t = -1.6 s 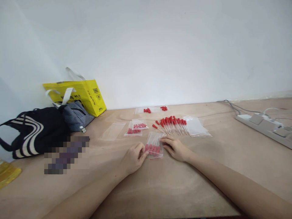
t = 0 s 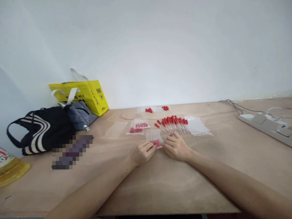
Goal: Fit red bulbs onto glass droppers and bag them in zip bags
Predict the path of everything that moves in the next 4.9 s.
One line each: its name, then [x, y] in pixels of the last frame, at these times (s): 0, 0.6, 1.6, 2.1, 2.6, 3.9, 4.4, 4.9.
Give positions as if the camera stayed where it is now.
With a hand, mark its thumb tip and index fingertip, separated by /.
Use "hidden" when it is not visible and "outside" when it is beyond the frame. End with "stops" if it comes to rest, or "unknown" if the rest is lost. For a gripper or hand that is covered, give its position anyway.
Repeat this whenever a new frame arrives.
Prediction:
clear zip bag of red-bulb droppers: [154, 139] [155, 139] [154, 138] [153, 137] [153, 136] [141, 121] [144, 120] [144, 120]
clear zip bag: [116, 130] [116, 130] [116, 130] [116, 130] [116, 130] [116, 130] [117, 126] [118, 123]
left hand: [156, 149]/[156, 150] [149, 148]/[152, 148] [155, 146]/[156, 147] [148, 145]/[151, 145] [145, 145]/[150, 145] [139, 115]/[138, 113] unknown
right hand: [164, 145]/[165, 149] [166, 143]/[164, 146] [162, 145]/[161, 147] [160, 144]/[158, 145] [162, 141]/[160, 142] [161, 159]/[160, 153] stops

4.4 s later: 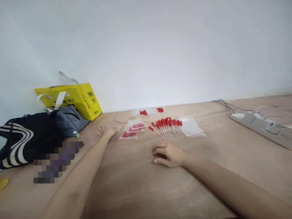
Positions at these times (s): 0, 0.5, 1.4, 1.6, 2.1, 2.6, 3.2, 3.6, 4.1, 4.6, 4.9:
clear zip bag: [107, 132] [108, 129] [143, 155] [143, 155] [144, 154] [144, 152] stops
glass dropper with red bulb: [156, 131] [156, 131] [156, 131] [156, 131] [156, 131] [156, 131] [156, 131] [150, 129] [173, 133] [160, 145] [151, 155]
right hand: [155, 163]/[155, 158] [155, 162]/[155, 157] [164, 155]/[159, 154] [163, 156]/[158, 154] [162, 158]/[158, 156] [162, 177]/[150, 158] [160, 156]/[158, 153] [151, 129]/[150, 126] [176, 125]/[175, 122] [164, 138]/[166, 137] [159, 151]/[159, 154]

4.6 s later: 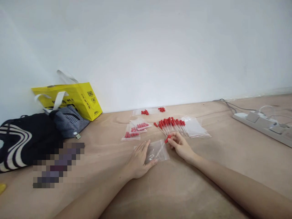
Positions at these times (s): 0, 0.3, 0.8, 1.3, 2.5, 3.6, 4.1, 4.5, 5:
glass dropper with red bulb: [164, 145] [156, 156] [154, 153] [154, 154] [158, 156] stops
glass dropper with red bulb: [160, 128] [160, 128] [156, 125] [158, 122] [155, 153] stops
glass dropper with red bulb: hidden hidden hidden hidden hidden [177, 135] [175, 139] [175, 140] [160, 148]
left hand: [156, 160]/[150, 141] [156, 160]/[151, 142] [149, 162]/[152, 149] [147, 160]/[153, 153] [151, 163]/[154, 147] stops
right hand: [168, 138]/[170, 137] [164, 152]/[163, 154] [158, 127]/[158, 127] [158, 121]/[156, 120] [170, 148]/[167, 149] [173, 135]/[176, 128] [174, 137]/[179, 136] [173, 139]/[177, 134] [166, 148]/[166, 147]

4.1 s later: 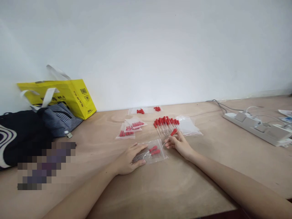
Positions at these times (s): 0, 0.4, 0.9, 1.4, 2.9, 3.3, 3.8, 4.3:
glass dropper with red bulb: [169, 137] [169, 139] [155, 147] [150, 149] [150, 150] [150, 149] [150, 149] hidden
glass dropper with red bulb: hidden hidden hidden [164, 126] [167, 146] [175, 141] [165, 152] [158, 155]
right hand: [168, 136]/[173, 135] [167, 137]/[171, 133] [160, 147]/[161, 146] [163, 128]/[164, 129] [168, 147]/[171, 144] [179, 135]/[182, 137] [167, 154]/[167, 153] [163, 156]/[162, 155]

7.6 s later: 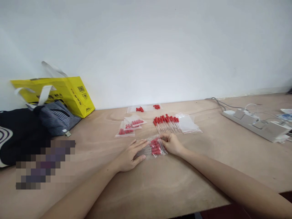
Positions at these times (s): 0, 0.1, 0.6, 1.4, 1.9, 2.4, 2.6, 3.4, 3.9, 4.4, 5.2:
clear zip bag: [151, 148] [151, 148] [152, 150] [149, 139] [148, 138] [149, 136] [150, 136] [150, 135] [150, 136] [148, 136] [143, 138]
left hand: [145, 156]/[151, 143] [145, 156]/[151, 143] [145, 159]/[151, 146] [152, 151]/[153, 148] [143, 147]/[146, 147] [141, 144]/[144, 146] [146, 144]/[149, 142] [151, 142]/[152, 143] [147, 143]/[149, 142] [138, 143]/[137, 145] [138, 138]/[138, 132]
right hand: [156, 140]/[156, 142] [155, 139]/[156, 141] [157, 141]/[158, 141] [158, 143]/[162, 146] [161, 146]/[158, 143] [160, 142]/[163, 145] [159, 140]/[162, 144] [155, 140]/[156, 143] [158, 141]/[156, 144] [159, 141]/[159, 145] [159, 152]/[157, 147]

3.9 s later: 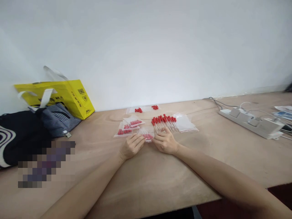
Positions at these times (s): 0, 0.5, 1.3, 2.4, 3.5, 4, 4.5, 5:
clear zip bag: [146, 134] [145, 135] [141, 137] [115, 130] stops
empty clear zip bag: [184, 122] [184, 122] [184, 122] [182, 123] [145, 141] [144, 152] [143, 151] [144, 149]
left hand: [144, 142]/[147, 142] [136, 142]/[135, 144] [136, 137]/[136, 132] [109, 129]/[109, 127] [142, 136]/[142, 132] [146, 148]/[145, 136] [148, 160]/[151, 140] [145, 158]/[146, 138]
right hand: [155, 140]/[154, 143] [157, 140]/[157, 144] [157, 150]/[155, 146] [188, 124]/[188, 123] [154, 137]/[158, 141] [154, 145]/[155, 143] [153, 157]/[153, 153] [159, 166]/[151, 155]

